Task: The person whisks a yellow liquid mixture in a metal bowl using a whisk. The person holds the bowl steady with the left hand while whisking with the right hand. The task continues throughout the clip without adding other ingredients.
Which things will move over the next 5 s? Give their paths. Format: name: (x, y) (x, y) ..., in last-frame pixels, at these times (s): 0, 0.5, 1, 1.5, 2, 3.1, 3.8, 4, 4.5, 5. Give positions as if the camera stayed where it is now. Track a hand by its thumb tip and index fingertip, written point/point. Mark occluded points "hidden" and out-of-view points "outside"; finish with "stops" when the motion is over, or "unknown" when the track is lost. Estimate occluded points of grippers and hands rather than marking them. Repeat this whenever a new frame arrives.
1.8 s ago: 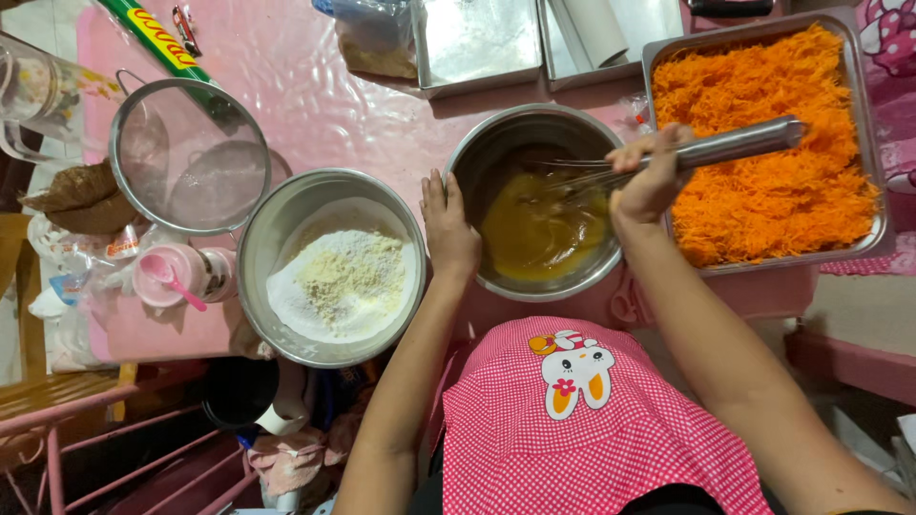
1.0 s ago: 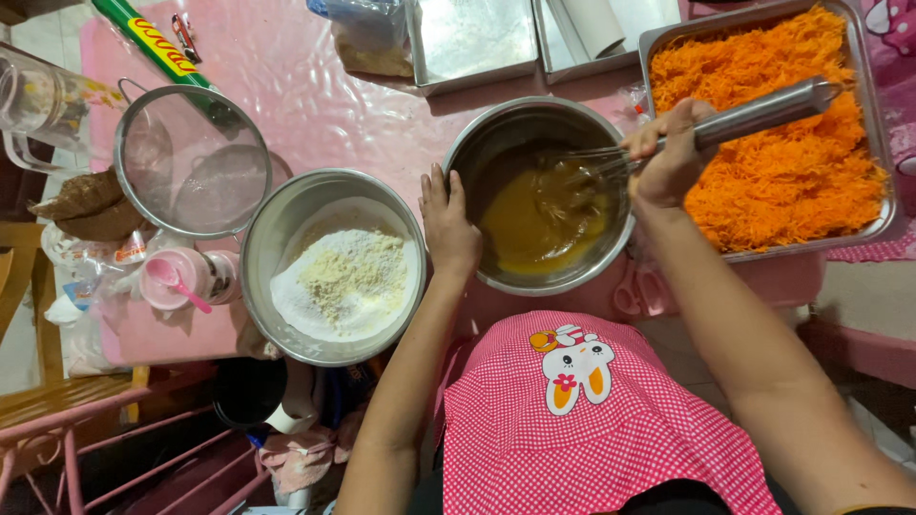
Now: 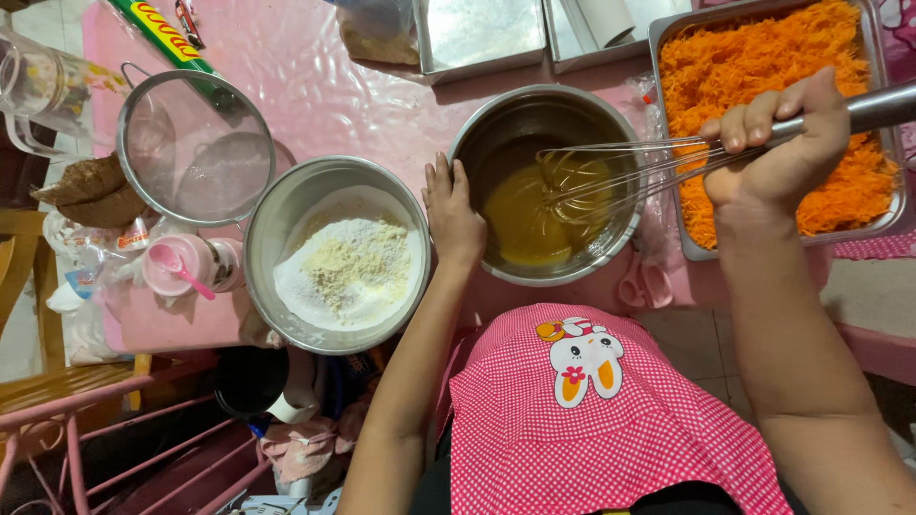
metal balloon whisk: (744, 143) (635, 116) (682, 109) (648, 151) (623, 131) (681, 142) (689, 116) (616, 135) (678, 105) (647, 156)
right hand: (821, 78)/(781, 118) (659, 71)/(635, 96) (677, 64)/(681, 93) (641, 114)/(638, 141) (637, 90)/(621, 115) (690, 92)/(691, 115) (717, 67)/(695, 95) (619, 98)/(605, 127) (686, 58)/(677, 90) (649, 118)/(650, 140)

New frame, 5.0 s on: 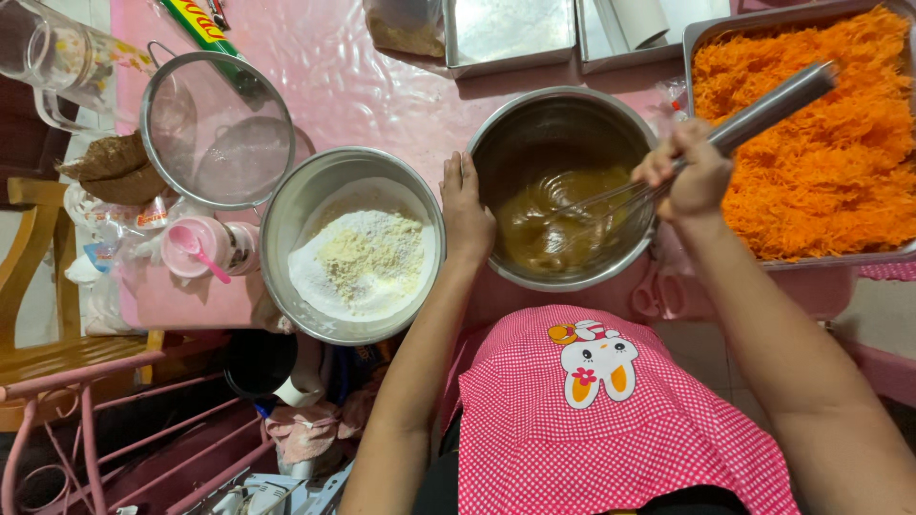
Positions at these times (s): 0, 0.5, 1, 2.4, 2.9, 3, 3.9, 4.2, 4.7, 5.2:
metal balloon whisk: (676, 166) (646, 167) (769, 158) (649, 135) (727, 121) (704, 119) (665, 111) (648, 154) (655, 113) (727, 150)
right hand: (681, 127)/(679, 149) (658, 126)/(638, 154) (856, 93)/(817, 132) (662, 94)/(638, 119) (719, 85)/(718, 109) (729, 70)/(705, 99) (689, 66)/(665, 91) (638, 120)/(642, 148) (678, 70)/(657, 93) (757, 93)/(741, 128)

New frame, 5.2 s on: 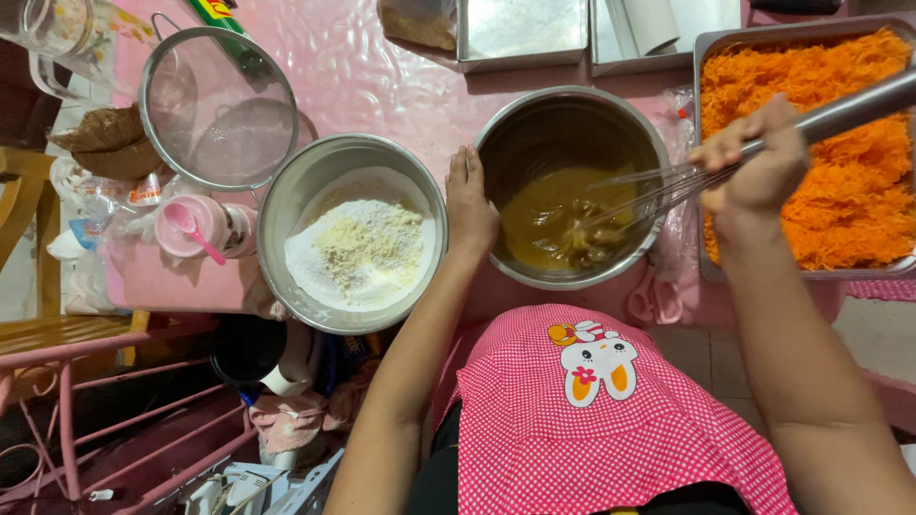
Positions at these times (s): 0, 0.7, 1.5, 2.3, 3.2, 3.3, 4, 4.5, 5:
metal balloon whisk: (739, 154) (783, 151) (644, 176) (645, 180) (658, 193) (684, 195) (734, 152) (649, 167) (741, 145)
right hand: (773, 100)/(754, 133) (892, 93)/(871, 119) (658, 138)/(638, 165) (667, 138)/(642, 166) (674, 151)/(660, 180) (699, 155)/(689, 183) (786, 112)/(747, 137) (668, 124)/(652, 155) (793, 96)/(753, 130)

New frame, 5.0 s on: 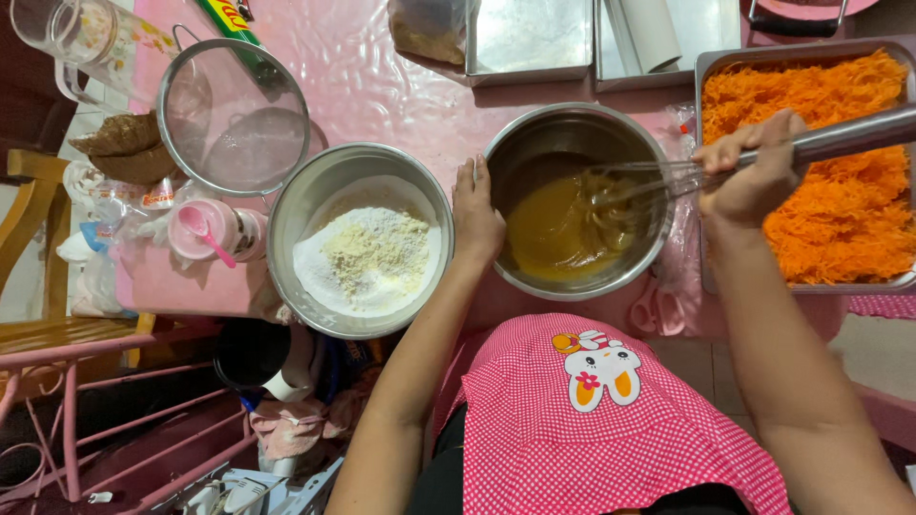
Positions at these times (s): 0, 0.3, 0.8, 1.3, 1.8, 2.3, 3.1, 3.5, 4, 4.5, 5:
metal balloon whisk: (741, 160) (661, 187) (757, 189) (782, 184) (694, 157) (692, 176) (719, 174) (777, 163) (749, 149) (658, 188) (677, 164)
right hand: (791, 114)/(753, 146) (690, 149)/(661, 178) (806, 135)/(782, 172) (900, 135)/(868, 161) (737, 115)/(700, 142) (698, 134)/(697, 163) (731, 130)/(718, 161) (875, 102)/(826, 141) (801, 104)/(767, 132) (654, 157)/(646, 181) (712, 130)/(680, 153)

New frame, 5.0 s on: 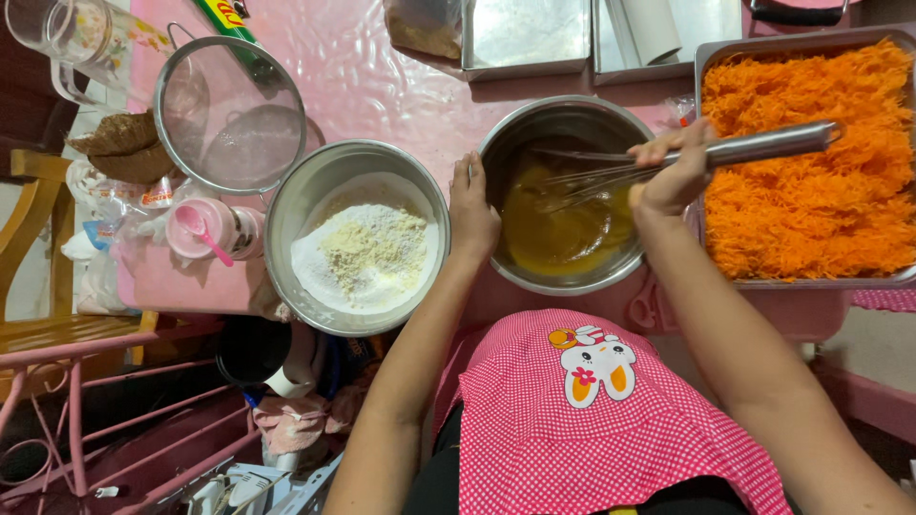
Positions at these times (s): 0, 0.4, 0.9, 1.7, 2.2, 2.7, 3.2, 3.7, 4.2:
metal balloon whisk: (676, 159) (710, 178) (702, 145) (696, 147) (743, 182) (753, 175) (677, 217) (700, 190) (649, 143)
right hand: (711, 124)/(679, 147) (713, 132)/(706, 162) (733, 102)/(706, 124) (730, 106)/(702, 129) (754, 140)/(740, 169) (793, 135)/(754, 161) (666, 189)/(664, 208) (689, 160)/(692, 180) (680, 106)/(649, 134)

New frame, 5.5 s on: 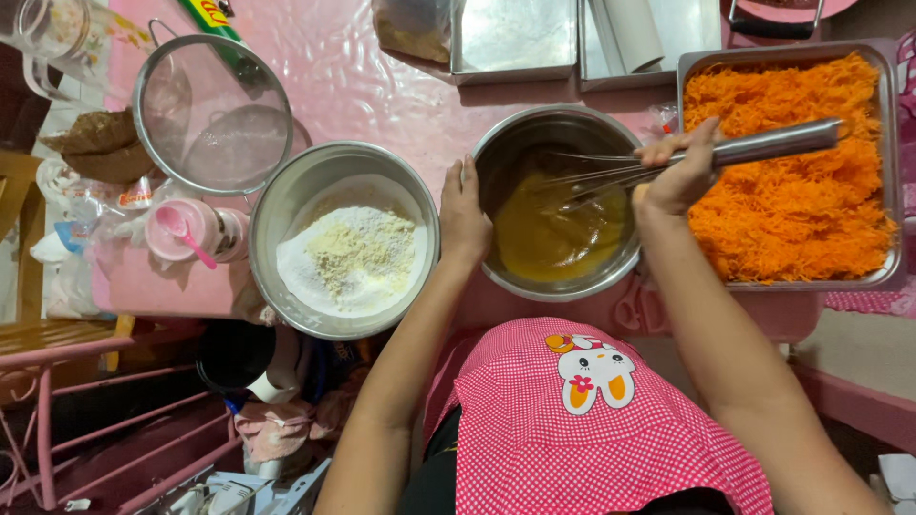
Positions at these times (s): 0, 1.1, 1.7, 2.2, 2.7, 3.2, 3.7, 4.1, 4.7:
metal balloon whisk: (681, 159) (645, 188) (649, 181) (727, 156) (665, 190) (711, 158) (657, 159) (636, 157) (661, 154)
left hand: (472, 209)/(468, 156) (473, 211)/(470, 158) (473, 209)/(459, 159) (469, 212)/(459, 161) (471, 213)/(461, 161) (473, 215)/(464, 162) (499, 221)/(486, 166) (611, 270)/(638, 243) (668, 283)/(668, 251)
right hand: (719, 121)/(685, 145) (638, 155)/(639, 181) (669, 145)/(650, 167) (784, 114)/(751, 137) (665, 153)/(662, 179) (713, 117)/(710, 139) (647, 123)/(650, 142) (616, 124)/(620, 145) (650, 121)/(654, 142)

